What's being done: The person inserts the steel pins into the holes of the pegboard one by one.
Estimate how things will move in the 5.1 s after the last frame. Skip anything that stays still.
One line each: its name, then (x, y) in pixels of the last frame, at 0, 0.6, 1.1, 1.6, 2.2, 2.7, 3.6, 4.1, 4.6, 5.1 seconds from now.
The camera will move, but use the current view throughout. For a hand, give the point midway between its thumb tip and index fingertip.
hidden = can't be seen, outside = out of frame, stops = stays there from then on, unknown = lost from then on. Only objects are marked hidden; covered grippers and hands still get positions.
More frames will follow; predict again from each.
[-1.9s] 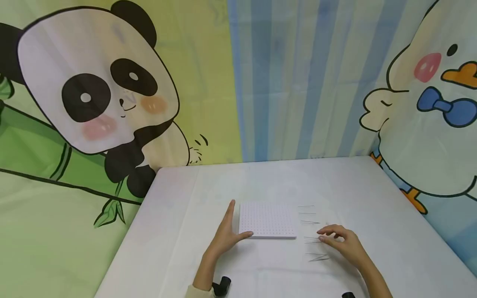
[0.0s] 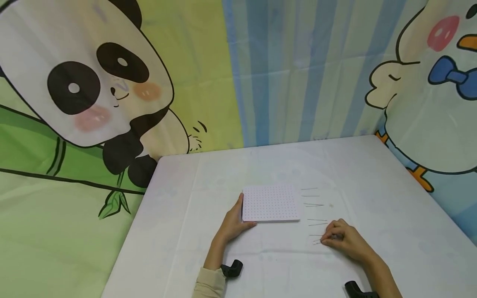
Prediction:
thin steel pin: (317, 241) (317, 241) (317, 240) (318, 240) (302, 213) (276, 214) stops
right hand: (322, 243) (323, 244) (322, 244) (321, 241) (305, 218) (277, 211) (274, 215) (276, 216) (315, 226) (324, 240)

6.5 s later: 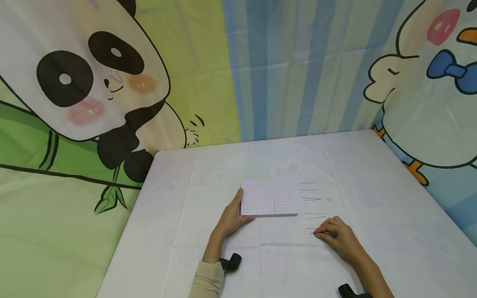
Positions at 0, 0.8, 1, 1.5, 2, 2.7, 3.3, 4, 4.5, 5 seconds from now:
thin steel pin: (314, 233) (317, 222) (313, 216) (278, 204) (274, 205) stops
right hand: (315, 236) (318, 224) (314, 213) (280, 201) (274, 205) (272, 206) (272, 206) (311, 219) (314, 233) (317, 233)

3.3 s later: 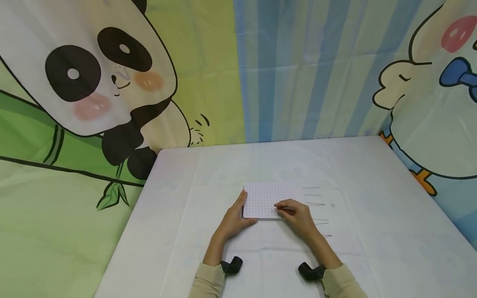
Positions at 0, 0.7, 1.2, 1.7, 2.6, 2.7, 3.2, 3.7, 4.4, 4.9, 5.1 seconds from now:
thin steel pin: (328, 236) (328, 236) (328, 236) (320, 234) (320, 234) (320, 232) (306, 216) (279, 204) stops
right hand: (276, 209) (315, 224) (318, 239) (321, 240) (321, 238) (322, 235) (307, 213) (280, 202) (277, 204) stops

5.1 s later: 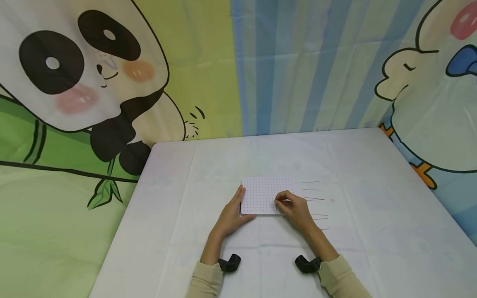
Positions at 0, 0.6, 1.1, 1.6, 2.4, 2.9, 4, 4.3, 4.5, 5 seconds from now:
thin steel pin: (325, 229) (325, 229) (325, 229) (325, 229) (317, 242) (317, 242) (294, 206) (282, 203) (277, 202) (275, 203)
right hand: (275, 202) (275, 202) (302, 205) (319, 226) (314, 234) (314, 234) (296, 199) (284, 197) (278, 198) (274, 200)

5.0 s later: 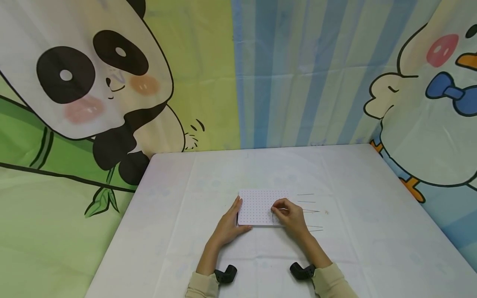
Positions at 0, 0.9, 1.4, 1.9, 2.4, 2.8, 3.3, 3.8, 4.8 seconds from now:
thin steel pin: (316, 230) (316, 230) (316, 230) (316, 230) (316, 230) (311, 229) (310, 228) (310, 229) (307, 218)
right hand: (271, 209) (272, 210) (284, 209) (308, 225) (310, 231) (310, 233) (310, 233) (310, 233) (306, 218)

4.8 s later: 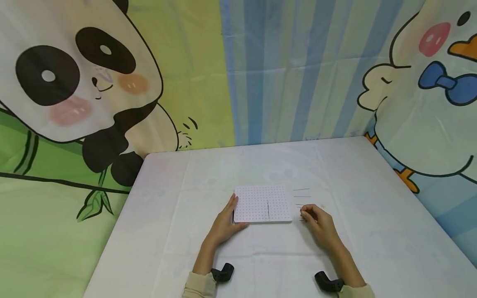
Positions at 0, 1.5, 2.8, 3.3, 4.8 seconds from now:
thin steel pin: (301, 214) (267, 203) stops
right hand: (301, 213) (266, 203) (290, 204) (304, 219) (304, 219)

